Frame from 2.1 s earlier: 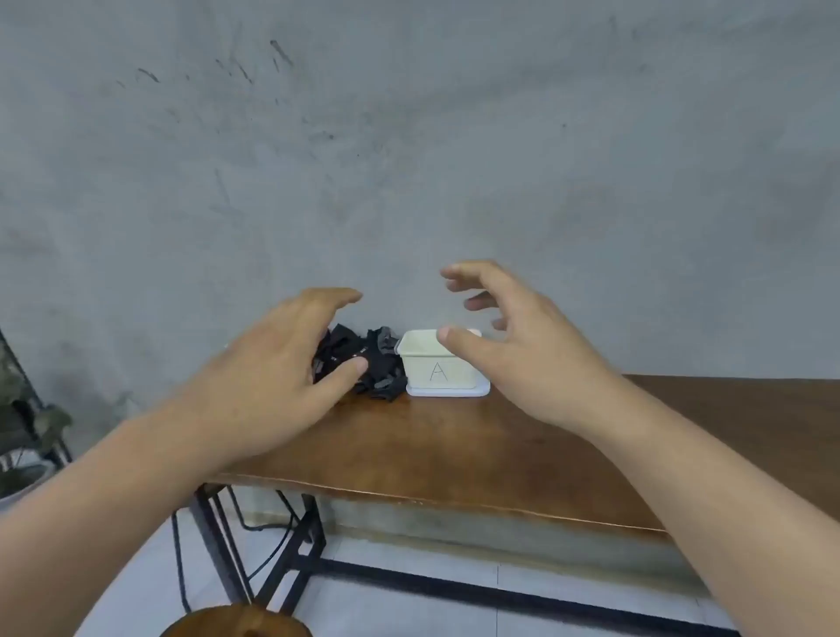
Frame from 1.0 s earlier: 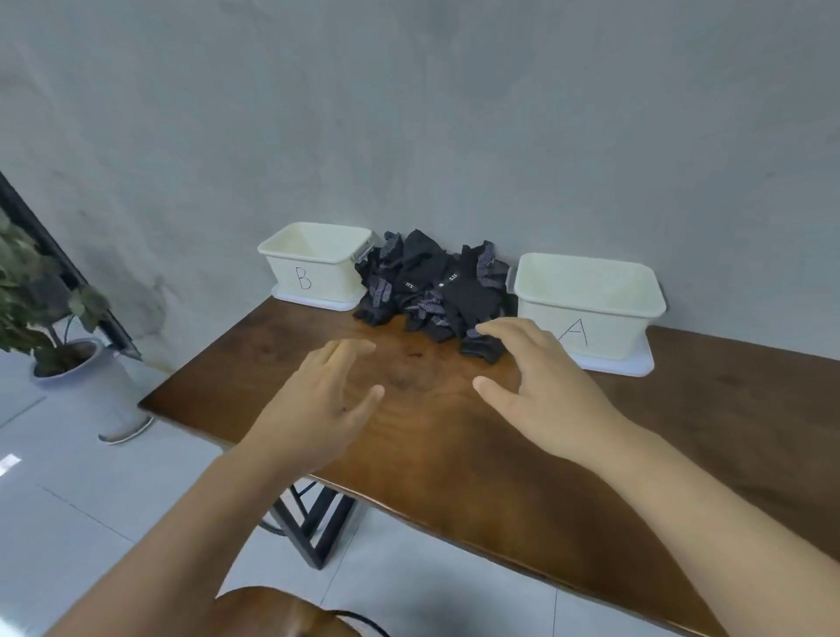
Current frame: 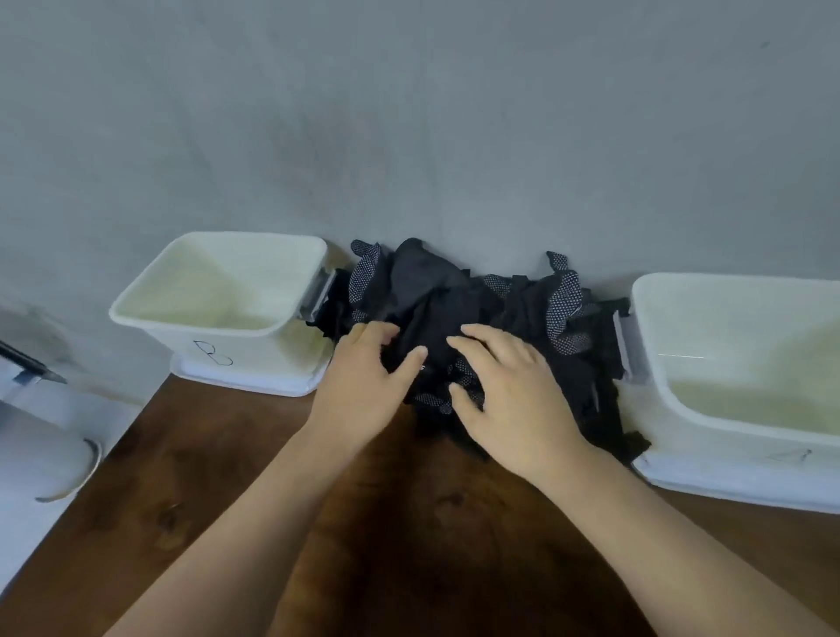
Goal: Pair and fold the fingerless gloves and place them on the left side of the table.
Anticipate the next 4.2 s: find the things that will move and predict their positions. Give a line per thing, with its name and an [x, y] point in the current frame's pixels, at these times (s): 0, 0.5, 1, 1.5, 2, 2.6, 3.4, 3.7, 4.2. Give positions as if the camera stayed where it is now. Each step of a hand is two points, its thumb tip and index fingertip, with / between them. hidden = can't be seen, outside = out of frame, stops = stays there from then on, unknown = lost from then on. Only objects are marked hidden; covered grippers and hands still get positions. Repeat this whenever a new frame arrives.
black fingerless glove: [440, 335] [403, 337] [392, 492] [412, 472] [418, 539] [419, 530] [416, 530] [415, 543] [413, 545]
left hand: [418, 349]/[401, 332] [361, 353]/[374, 347] [354, 499]/[370, 495] [373, 434]/[394, 398] [367, 479]/[388, 460] [386, 520]/[394, 527] [391, 560]/[354, 538] [382, 507]/[351, 522] [401, 551]/[420, 488]
right hand: [457, 386]/[454, 339] [447, 463]/[446, 422] [433, 520]/[434, 483] [393, 544]/[392, 505] [433, 529]/[437, 533] [436, 535]/[423, 490] [420, 547]/[431, 492] [416, 562]/[423, 496] [466, 512]/[466, 482]

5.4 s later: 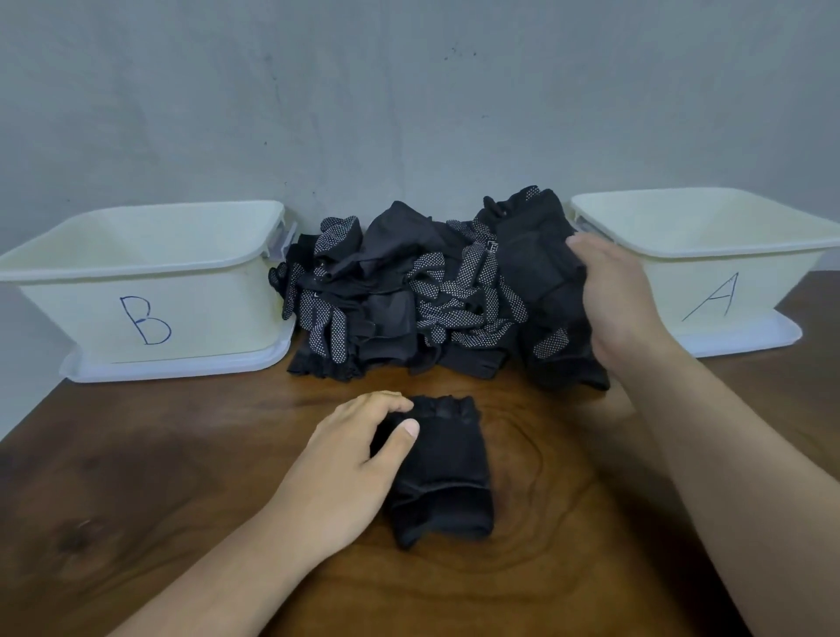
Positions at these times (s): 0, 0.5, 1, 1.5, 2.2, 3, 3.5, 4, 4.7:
black fingerless glove: [398, 239] [398, 239] [398, 239] [398, 239] [395, 214] [417, 284] [405, 348] [394, 343] [375, 344]
black fingerless glove with 5.11 strap: [541, 263] [508, 305] [486, 346] [495, 355] stops
left hand: [411, 419]/[414, 399] [338, 376]/[366, 379] [336, 355]/[342, 401] [342, 368]/[358, 372] [337, 368]/[351, 355] [346, 368]/[355, 357] [378, 405]/[377, 341] [333, 356]/[334, 339] [334, 360]/[328, 336]
right hand: [564, 242]/[553, 247] [504, 294]/[489, 290] [473, 311]/[461, 305] [494, 304]/[490, 277] [448, 219]/[428, 180] [425, 261]/[444, 263] [423, 380]/[407, 359] [446, 319]/[426, 311] [469, 382]/[457, 380]

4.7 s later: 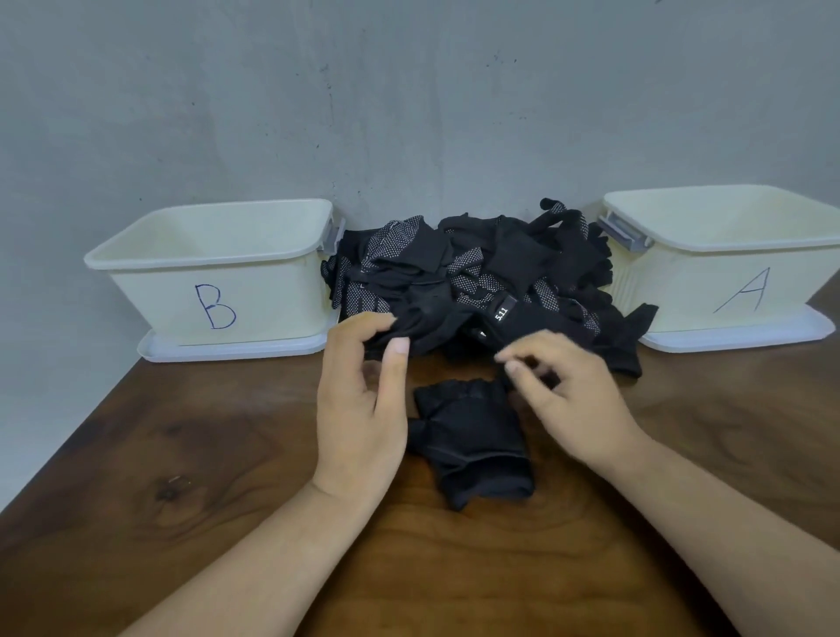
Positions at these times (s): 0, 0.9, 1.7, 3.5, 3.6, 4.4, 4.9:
black fingerless glove: [430, 326] [475, 414] [485, 437] [477, 441] [485, 442] [495, 454] [495, 450]
left hand: [395, 339]/[391, 317] [460, 448]/[463, 425] [415, 440]/[418, 426] [391, 450]/[412, 445] [400, 417]/[420, 407] [517, 495]/[478, 400] [513, 511]/[476, 398]
right hand: [510, 365]/[499, 362] [534, 378]/[499, 399] [505, 441]/[491, 398] [506, 436]/[463, 432] [528, 411]/[500, 399] [513, 429]/[521, 397] [510, 413]/[519, 421]

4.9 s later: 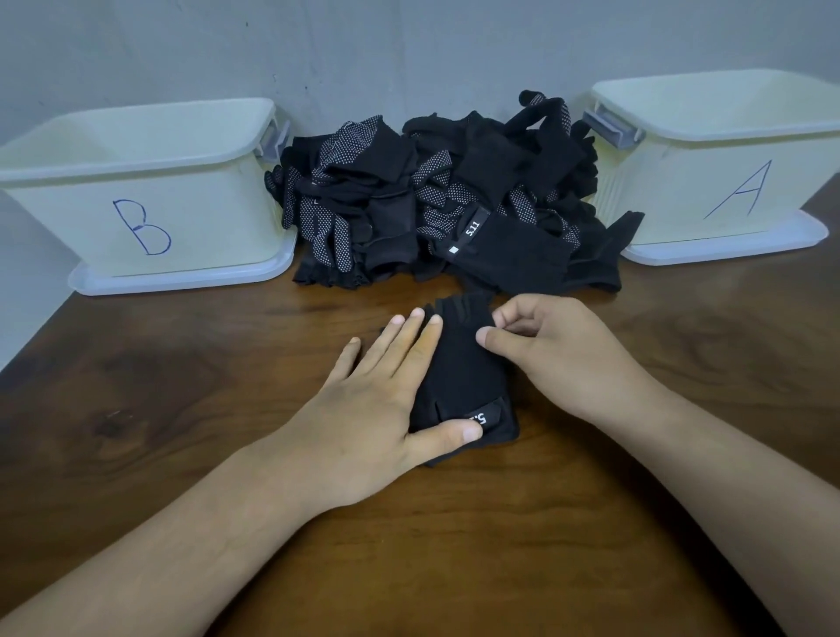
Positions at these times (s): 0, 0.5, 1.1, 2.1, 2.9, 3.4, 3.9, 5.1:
black fingerless glove: [475, 437] hidden hidden [430, 353] [451, 297] [452, 316] [426, 329] [79, 349]
black fingerless glove: [459, 368] [451, 377] [449, 374] [429, 326] [450, 273] [454, 295] [425, 307] [74, 337]
left hand: [474, 427]/[440, 315] [470, 428]/[417, 317] [469, 420]/[412, 317] [378, 289]/[362, 322] [363, 282]/[366, 264] [411, 308]/[406, 236] [400, 345]/[385, 254] [44, 359]/[45, 308]
right hand: [477, 330]/[486, 338] [473, 401]/[446, 353] [473, 388]/[447, 323] [468, 385]/[451, 268] [483, 341]/[496, 230] [472, 346]/[489, 244] [447, 373]/[463, 254] [55, 377]/[89, 327]

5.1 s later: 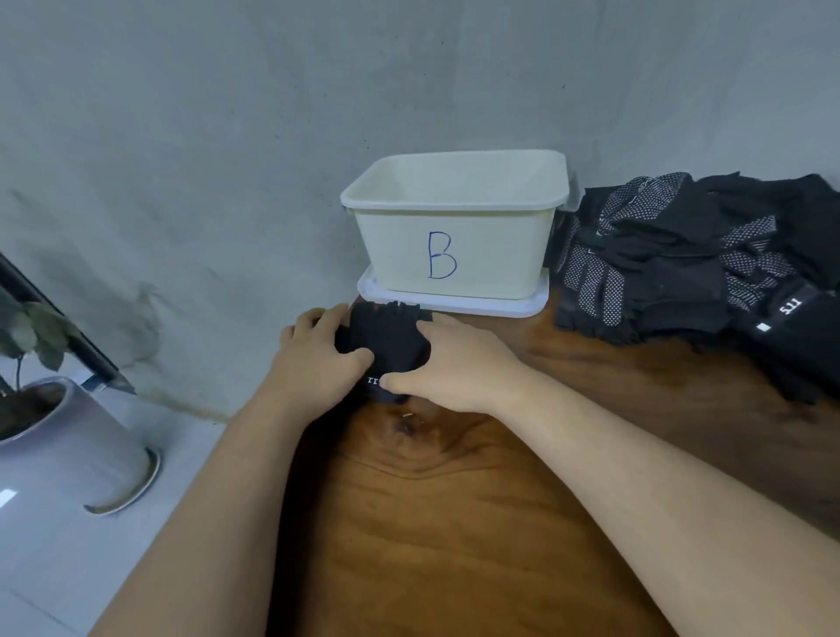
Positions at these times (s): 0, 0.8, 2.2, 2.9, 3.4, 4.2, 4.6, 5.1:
black fingerless glove: [385, 352] [381, 345] [395, 371] stops
black fingerless glove: [385, 341] [377, 335] [362, 346] stops
black fingerless glove with 5.11 strap: [801, 335] [801, 335] [801, 335] [801, 335] [809, 328] outside [838, 353] outside
black fingerless glove: [676, 296] [676, 296] [676, 296] [700, 295] [824, 447] [767, 487] [777, 497] [771, 499]
left hand: [364, 355]/[357, 311] [415, 347]/[414, 307] [653, 344]/[632, 360] [680, 327]/[678, 329] [802, 452]/[797, 450] [765, 471]/[771, 444] [773, 444]/[767, 442] [696, 377]/[713, 390]
right hand: [381, 374]/[394, 335] [491, 337]/[472, 302] outside/[804, 372] [807, 391]/[777, 344] outside/[837, 363] outside [827, 393]/[809, 380] [822, 310]/[797, 283]

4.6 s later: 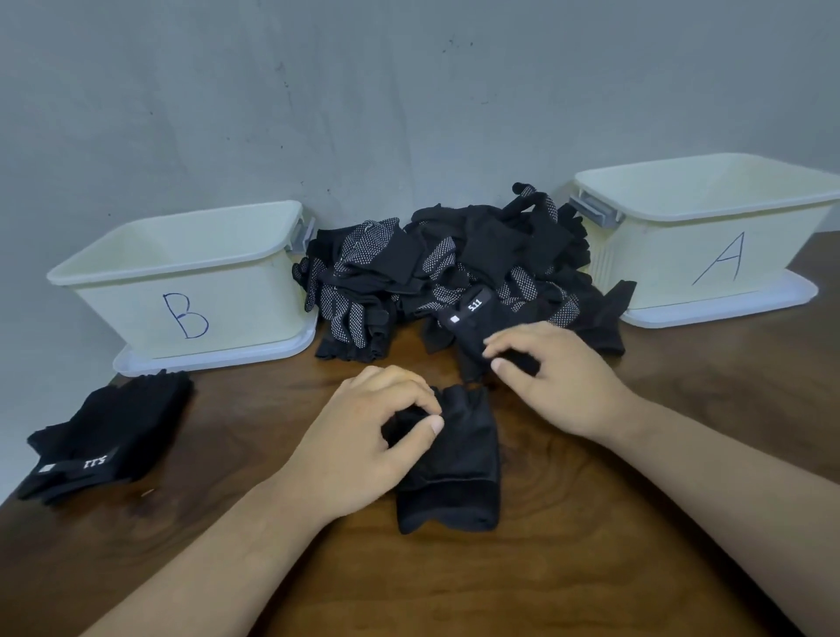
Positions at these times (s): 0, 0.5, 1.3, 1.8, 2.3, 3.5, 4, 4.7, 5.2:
black fingerless glove with 5.11 strap: [604, 322] [604, 322] [604, 322] [584, 324] [548, 298] [409, 336] [443, 338] [408, 368] [418, 332]
left hand: [437, 416]/[439, 415] [395, 376]/[405, 383] [397, 378]/[406, 383] [402, 390]/[411, 394] [404, 387]/[413, 390] [426, 365]/[398, 319] [381, 328]/[413, 328] [336, 325]/[389, 344] [364, 351]/[381, 342]
right hand: [495, 362]/[485, 355] [487, 300]/[476, 282] [604, 286]/[574, 289] [606, 339]/[602, 333] [576, 242]/[542, 234] [412, 280]/[425, 295] [438, 259]/[455, 281] [428, 274]/[472, 295] [425, 289]/[423, 283]

